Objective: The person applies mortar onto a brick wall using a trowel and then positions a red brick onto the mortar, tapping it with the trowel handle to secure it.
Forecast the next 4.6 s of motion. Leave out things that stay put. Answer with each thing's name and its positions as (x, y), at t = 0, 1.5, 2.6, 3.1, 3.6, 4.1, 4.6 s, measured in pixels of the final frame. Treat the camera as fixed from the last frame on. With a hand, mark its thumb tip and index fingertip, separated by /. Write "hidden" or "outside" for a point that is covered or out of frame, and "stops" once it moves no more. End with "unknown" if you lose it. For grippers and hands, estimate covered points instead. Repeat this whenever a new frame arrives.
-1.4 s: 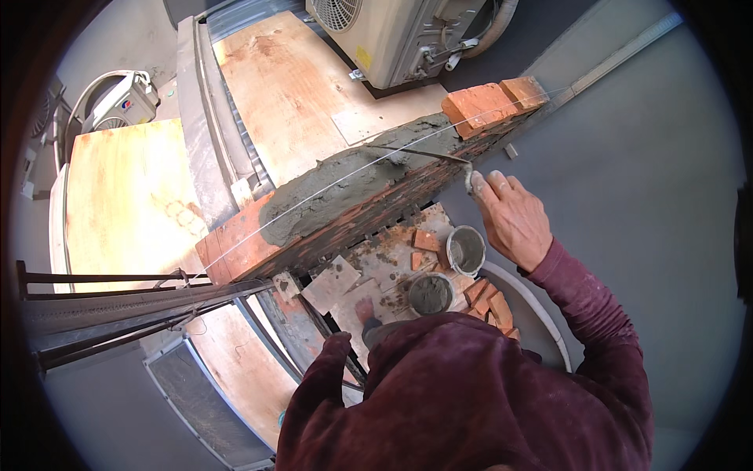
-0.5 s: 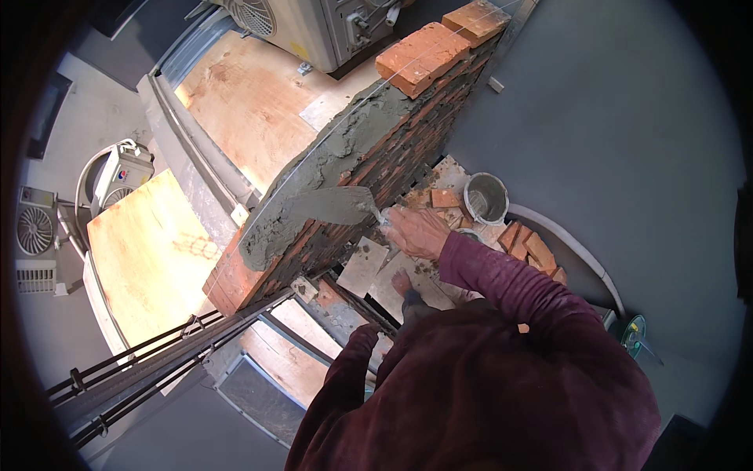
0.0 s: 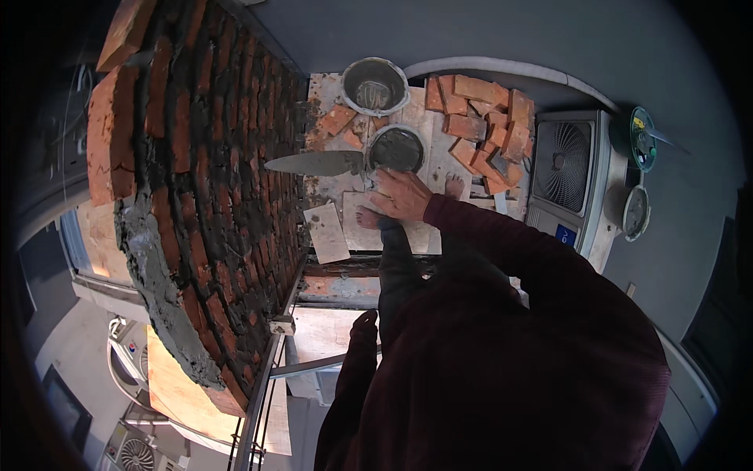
steel trowel with wooden handle: (335, 164) (441, 203) (332, 149) (254, 140) (372, 86) hidden (52, 275)
red brick with white specks: hidden (489, 144) (305, 268) (162, 297) (132, 261) (133, 252) (131, 254)
left hand: (375, 317)/(375, 313) (478, 146)/(479, 145) (312, 335)/(264, 273) (205, 321)/(145, 310) (161, 288)/(114, 270) (159, 279)/(116, 259) (159, 282)/(114, 262)
right hand: (372, 196)/(375, 174) (439, 212)/(438, 216) (345, 221)/(347, 195) (297, 206)/(305, 183) (413, 122)/(395, 125) unknown

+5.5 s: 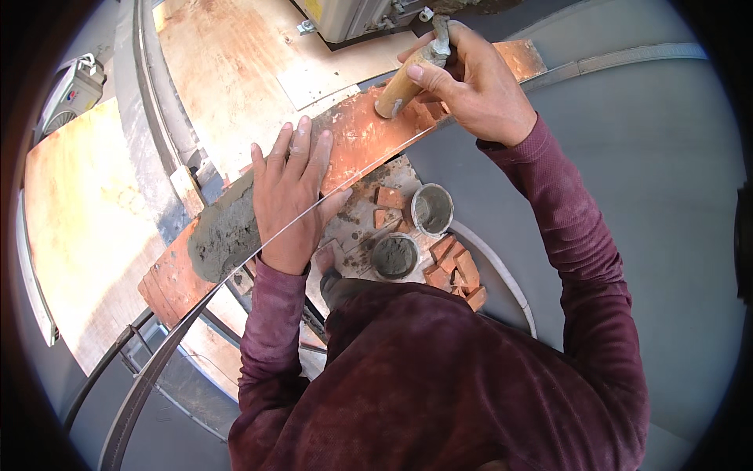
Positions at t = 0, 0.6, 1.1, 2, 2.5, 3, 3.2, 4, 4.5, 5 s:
steel trowel with wooden handle: (421, 61) (527, 26) (475, 60) (409, 48) (390, 73) (386, 78) (386, 84) (386, 39) (338, 75) (302, 96)
red brick with white specks: (359, 135) (367, 129) (356, 133) (372, 127) (368, 128) (364, 128) stops
left hand: (336, 197)/(328, 131) (348, 200)/(336, 152) (352, 204)/(343, 162) (347, 182)/(340, 138) unknown
right hand: (416, 67)/(426, 48) (493, 38)/(493, 20) (440, 101)/(443, 70) (413, 41)/(432, 24) (399, 55)/(410, 42) (395, 59)/(407, 38) (393, 75)/(404, 55) (418, 33)/(421, 30) (384, 79)/(389, 75) (354, 61)/(343, 63)

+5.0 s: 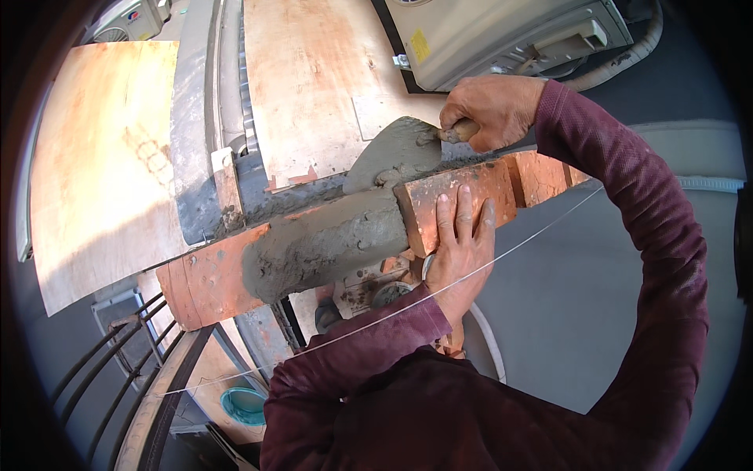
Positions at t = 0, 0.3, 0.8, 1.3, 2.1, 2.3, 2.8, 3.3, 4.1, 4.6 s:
steel trowel with wooden handle: (418, 146) (390, 143) (268, 231) (487, 321) (398, 304) (389, 312) (399, 315) (392, 304) (391, 301) (390, 309)
left hand: (477, 248)/(482, 217) (495, 267)/(503, 225) (420, 346)/(417, 324) (366, 393)/(347, 372) (335, 395)/(329, 378) stops
right hand: (482, 139)/(468, 134) (471, 148)/(457, 141) (376, 244)/(367, 235) (504, 351)/(506, 335) (390, 322)/(398, 317) (390, 331)/(396, 325) (400, 334)/(402, 331) (399, 312)/(395, 311) (385, 311)/(384, 314) (392, 322)/(393, 319)

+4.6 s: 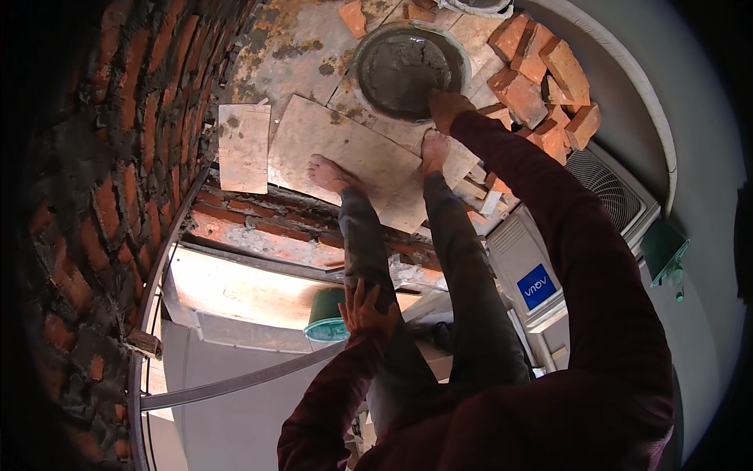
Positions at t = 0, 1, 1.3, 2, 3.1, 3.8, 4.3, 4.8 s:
steel trowel with wooden handle: (419, 89) (423, 94) (401, 78) (411, 83) (415, 95) (395, 90) (408, 103) (519, 134)
left hand: (392, 308)/(378, 286) (392, 307)/(377, 284) (393, 307)/(379, 285) (390, 311)/(376, 288) (396, 306)/(381, 284) (389, 310)/(376, 289) (399, 308)/(384, 286) (402, 279)/(369, 262)
right hand: (437, 111)/(436, 104) (434, 120)/(436, 116) (412, 111)/(415, 112) (406, 96)/(403, 101) (439, 125)/(440, 122) (395, 119)/(399, 112) (434, 136)/(432, 115) (555, 206)/(551, 193)

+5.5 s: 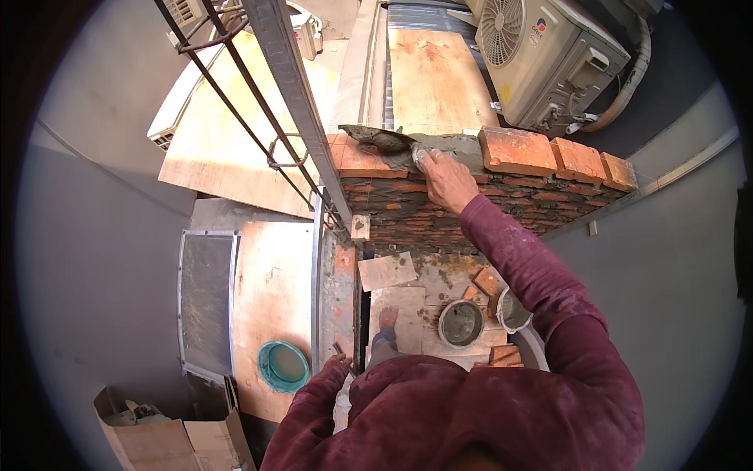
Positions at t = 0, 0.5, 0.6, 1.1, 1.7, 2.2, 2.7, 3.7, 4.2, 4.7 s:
steel trowel with wooden handle: (394, 140) (401, 192) (397, 195) (500, 317) (458, 339) (462, 337) (445, 327) (486, 320) (404, 148) (403, 182)
left hand: (348, 360)/(341, 358) (353, 331)/(350, 329) (349, 323)/(345, 320) (363, 363)/(355, 351) (372, 380)/(370, 366) (371, 369)/(371, 356) (369, 368)/(370, 356) (389, 370)/(385, 351) (340, 370)/(332, 361) (347, 353)/(339, 346)
right hand: (427, 175)/(424, 158) (421, 225)/(428, 221) (415, 231)/(425, 226) (499, 341)/(505, 333) (445, 345)/(449, 344) (456, 347)/(456, 351) (432, 334)/(432, 335) (493, 351)/(495, 346) (440, 184)/(444, 169) (421, 210)/(427, 220)

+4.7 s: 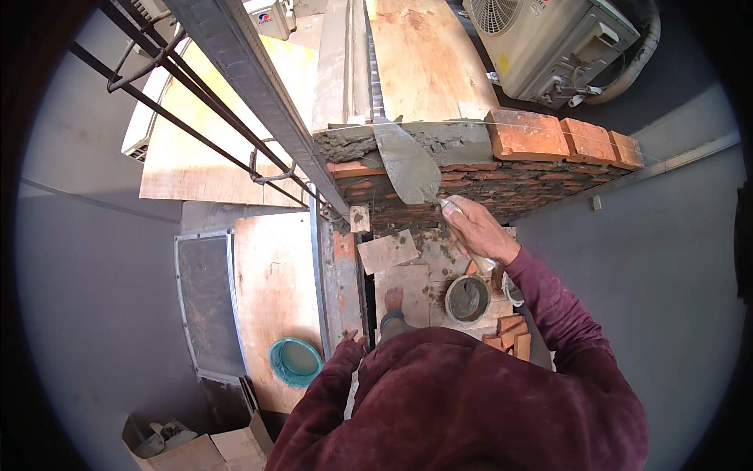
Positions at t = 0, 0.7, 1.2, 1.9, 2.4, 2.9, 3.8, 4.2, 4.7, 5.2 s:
steel trowel with wooden handle: (420, 179) (408, 173) (388, 164) (452, 169) (432, 188) (501, 302) (460, 307) (496, 320) (486, 167) (444, 179)
left hand: (366, 340)/(357, 333) (353, 348)/(359, 341) (368, 330)/(371, 323) (372, 315)/(374, 311) (384, 319)/(381, 314) (399, 372)/(391, 341) (396, 375)/(396, 358) (406, 358)/(397, 340) (374, 339)/(365, 332) (376, 313)/(371, 308)
right hand: (443, 211)/(449, 219) (441, 208)/(454, 204) (427, 201)/(443, 192) (479, 206)/(495, 203) (460, 227)/(470, 220) (506, 319)/(508, 315) (457, 324)/(459, 320) (498, 345)/(498, 337) (515, 220)/(513, 198) (481, 223)/(485, 202)

